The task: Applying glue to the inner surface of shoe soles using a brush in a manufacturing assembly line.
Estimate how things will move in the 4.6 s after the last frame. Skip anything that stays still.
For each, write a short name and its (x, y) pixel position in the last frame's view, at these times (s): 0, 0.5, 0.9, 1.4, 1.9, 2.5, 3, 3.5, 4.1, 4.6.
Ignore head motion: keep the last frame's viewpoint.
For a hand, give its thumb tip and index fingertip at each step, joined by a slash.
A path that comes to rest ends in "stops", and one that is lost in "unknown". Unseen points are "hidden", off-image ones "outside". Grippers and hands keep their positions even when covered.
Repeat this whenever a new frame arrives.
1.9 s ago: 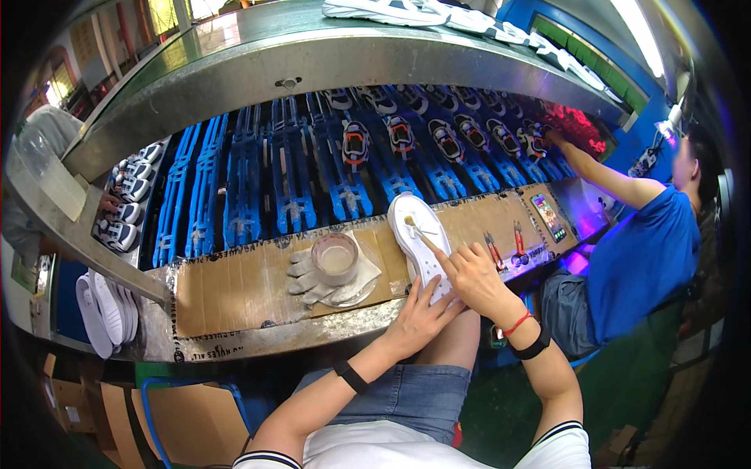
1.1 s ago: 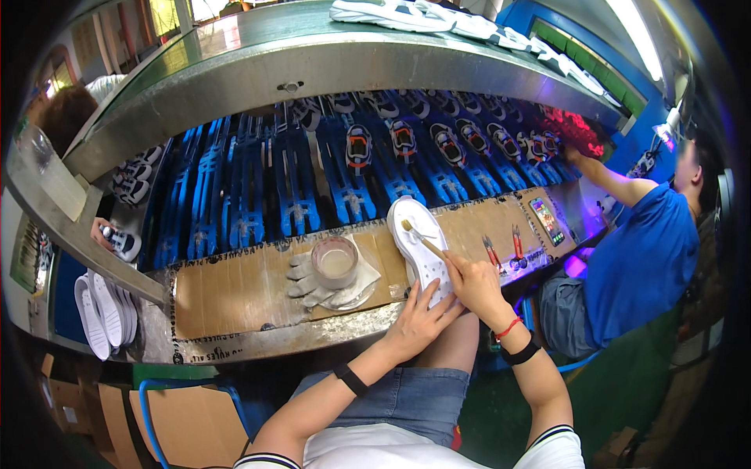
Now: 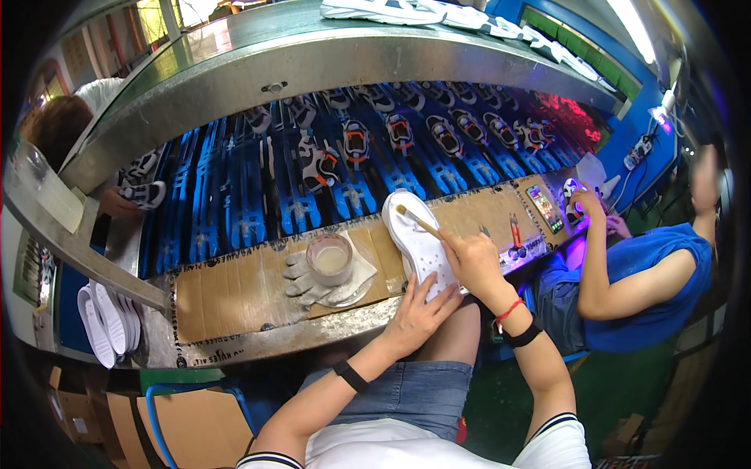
wooden glue brush: (427, 227) (425, 239) (444, 225) (428, 239) (421, 234) (436, 223) (447, 231) (463, 248) (380, 290) (379, 296)
left hand: (441, 312)/(459, 293) (441, 312)/(457, 295) (442, 313)/(458, 295) (441, 310)/(459, 292) (442, 312)/(458, 294) (441, 311)/(458, 293) (442, 310)/(458, 292) (410, 339)/(410, 306) (120, 362)/(132, 364) (127, 340)/(133, 340)
right hand: (446, 247)/(442, 231) (451, 270)/(438, 241) (471, 245)/(466, 235) (446, 257)/(446, 245) (446, 259)/(432, 235) (459, 237)/(455, 229) (483, 244)/(469, 248) (497, 273)/(475, 287) (427, 323)/(418, 312) (474, 295)/(407, 292)

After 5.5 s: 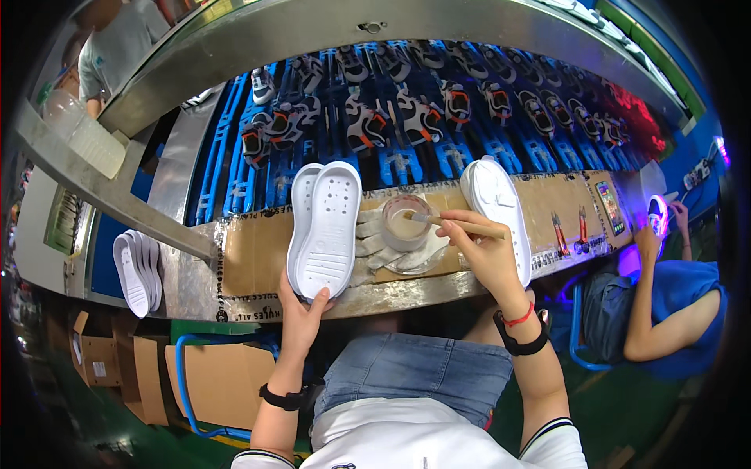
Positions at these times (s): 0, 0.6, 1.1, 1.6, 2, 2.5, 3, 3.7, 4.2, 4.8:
wooden glue brush: (455, 224) (452, 225) (458, 224) (471, 264) (455, 294) (456, 291) (465, 284) (518, 289) (485, 296) (470, 297)
stack of white soles: (137, 272) (137, 272) (137, 272) (137, 272) (137, 272) (137, 272) (137, 272) (137, 272) (137, 272) (164, 304)
white shoe sole: (330, 230) (335, 229) (300, 224) (308, 202) (319, 196) (323, 195) (334, 186) outside stops
white shoe sole: hidden hidden hidden hidden hidden hidden hidden hidden (138, 269) (161, 308)
left hand: (322, 290)/(295, 270) (308, 256)/(300, 245) (305, 276)/(300, 242) (339, 270)/(310, 231) (347, 273)/(314, 232) (348, 274)/(317, 232) (353, 268)/(322, 227) (303, 89)/(271, 60) (135, 301)/(148, 309) (174, 337)/(174, 329)
right hand: (447, 224)/(443, 217) (442, 224)/(438, 223) (452, 221)/(448, 216) (480, 256)/(467, 250) (452, 290)/(444, 282) (458, 286)/(449, 282) (464, 279)/(457, 279) (538, 287)/(523, 280) (507, 292)/(493, 288) (494, 291)/(480, 288)

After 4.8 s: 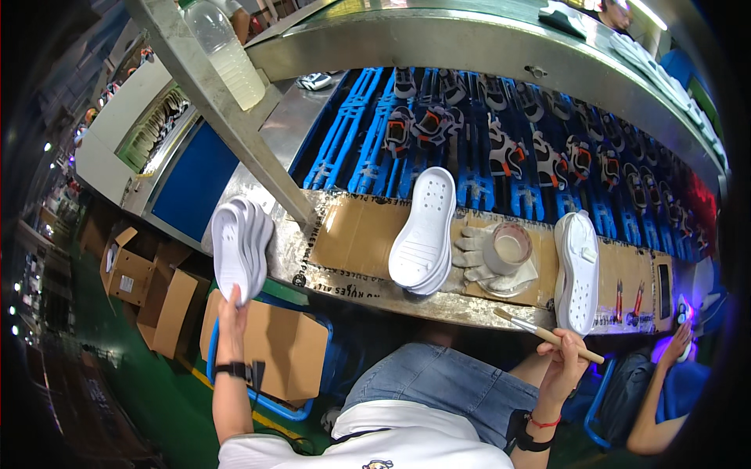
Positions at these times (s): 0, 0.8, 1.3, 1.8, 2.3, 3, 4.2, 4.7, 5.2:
wooden glue brush: (549, 337) (537, 340) (527, 344) (528, 343) (540, 343) (536, 342) (560, 284) (544, 264) (556, 265)
stack of white soles: (242, 250) (318, 226) (349, 223) stops
white shoe sole: (231, 252) (302, 228) (392, 236) (433, 231) (443, 232) (451, 226) (560, 26) stops
white shoe sole: hidden hidden (335, 218) (335, 218) (335, 218) (335, 218) (307, 217) (298, 207) (385, 209)
left hand: (236, 283)/(237, 276) (288, 263)/(278, 249) (402, 298)/(392, 258) (440, 308)/(429, 273) (444, 308)/(435, 274) (452, 302)/(444, 272) (297, 240)/(279, 227) (278, 240)/(280, 231) (383, 266)/(376, 234)
right hand: (570, 336)/(559, 331) (557, 338)/(543, 333) (546, 343)/(534, 337) (532, 341)/(522, 336) (542, 340)/(534, 336) (542, 340)/(534, 337) (564, 284)/(561, 274) (538, 262)/(535, 257) (557, 262)/(550, 257)

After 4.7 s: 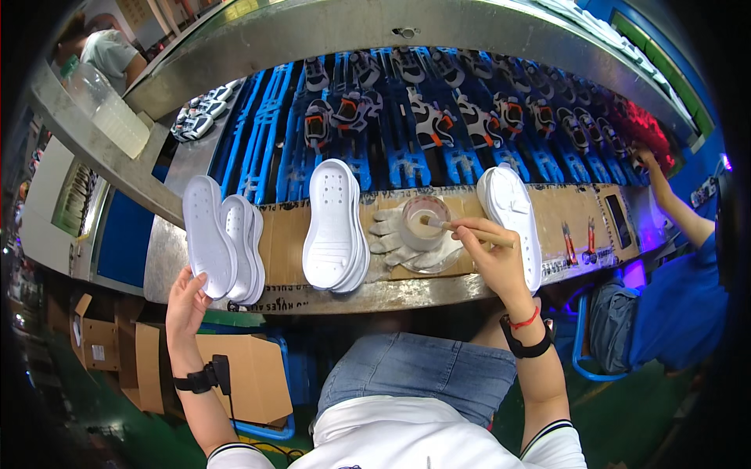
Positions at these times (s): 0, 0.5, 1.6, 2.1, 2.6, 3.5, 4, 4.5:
wooden glue brush: (469, 231) (482, 229) (474, 285) (467, 283) (541, 286) (476, 295) (458, 308) (467, 306)
white shoe sole: (209, 237) (277, 221) (335, 198) (339, 189) outside hidden hidden hidden
white shoe sole: (330, 224) (330, 224) (330, 224) (330, 224) (330, 224) (303, 212) (344, 203) (354, 206)
left hand: (201, 274)/(202, 264) (296, 276)/(283, 245) (356, 275)/(336, 242) (360, 265)/(344, 238) outside (315, 269)/(310, 242) (355, 285)/(337, 244) (360, 287)/(341, 246)
right hand: (462, 231)/(457, 226) (482, 227)/(474, 222) (474, 281)/(463, 280) (469, 279)/(458, 278) (566, 285)/(548, 277) (504, 288)/(486, 285) (464, 300)/(449, 296) (467, 298)/(456, 297)

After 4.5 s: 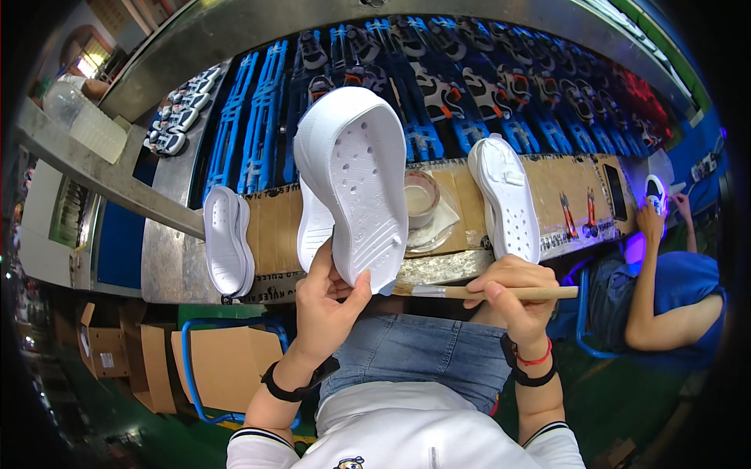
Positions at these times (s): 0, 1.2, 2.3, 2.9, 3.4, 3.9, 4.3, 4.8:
wooden glue brush: (483, 293) (528, 288) (481, 300) (493, 293) (485, 301) (520, 281) (530, 280) (462, 207)
white shoe sole: (356, 190) outside stops
white shoe sole: (313, 229) (313, 229) (348, 185) (361, 183) (362, 186) (366, 138) outside outside
left hand: (367, 276)/(344, 233) (336, 154)/(316, 120) (371, 275)/(343, 230) (376, 277)/(349, 230) (377, 277)/(349, 231) (376, 248)/(336, 202) outside (215, 272)/(205, 266)
right hand: (484, 285)/(472, 284) (556, 288)/(540, 282) (489, 294)/(476, 291) (499, 287)/(485, 284) (487, 296)/(475, 295) (550, 280)/(530, 275) (554, 275)/(529, 268) (456, 203)/(448, 201)

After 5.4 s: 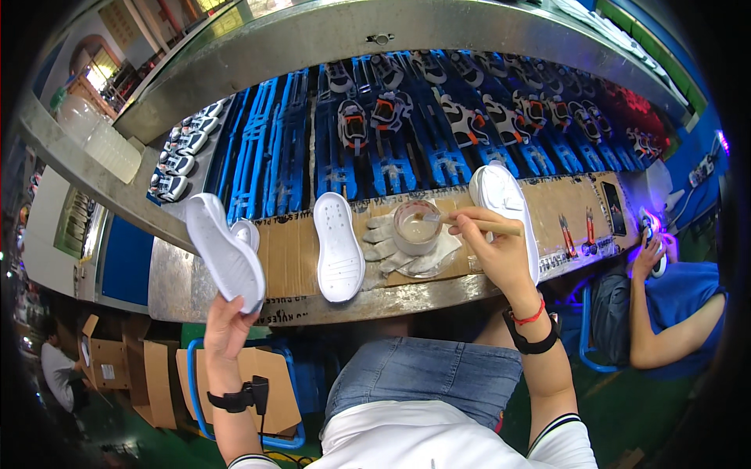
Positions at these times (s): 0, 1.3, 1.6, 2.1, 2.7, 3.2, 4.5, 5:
wooden glue brush: (472, 224) (466, 284) (467, 284) (467, 283) (536, 281) (513, 293) (464, 305) (473, 303)
white shoe sole: (225, 253) (350, 200) (352, 200) (353, 199) (347, 48) outside hidden hidden
white shoe sole: (338, 247) (338, 247) (338, 247) (338, 247) (338, 247) (338, 247) (341, 220) (352, 220)
left hand: (235, 300)/(232, 275) (363, 277)/(341, 243) (363, 277)/(341, 242) (363, 277)/(344, 243) (337, 95)/(321, 77) (318, 248)/(291, 228) (361, 293)/(347, 263) (366, 295)/(351, 262)
right hand: (461, 219)/(454, 216) (474, 282)/(460, 281) (474, 280)/(461, 280) (477, 278)/(463, 277) (565, 286)/(546, 274) (536, 288)/(515, 282) (467, 298)/(453, 299) (472, 296)/(460, 298)

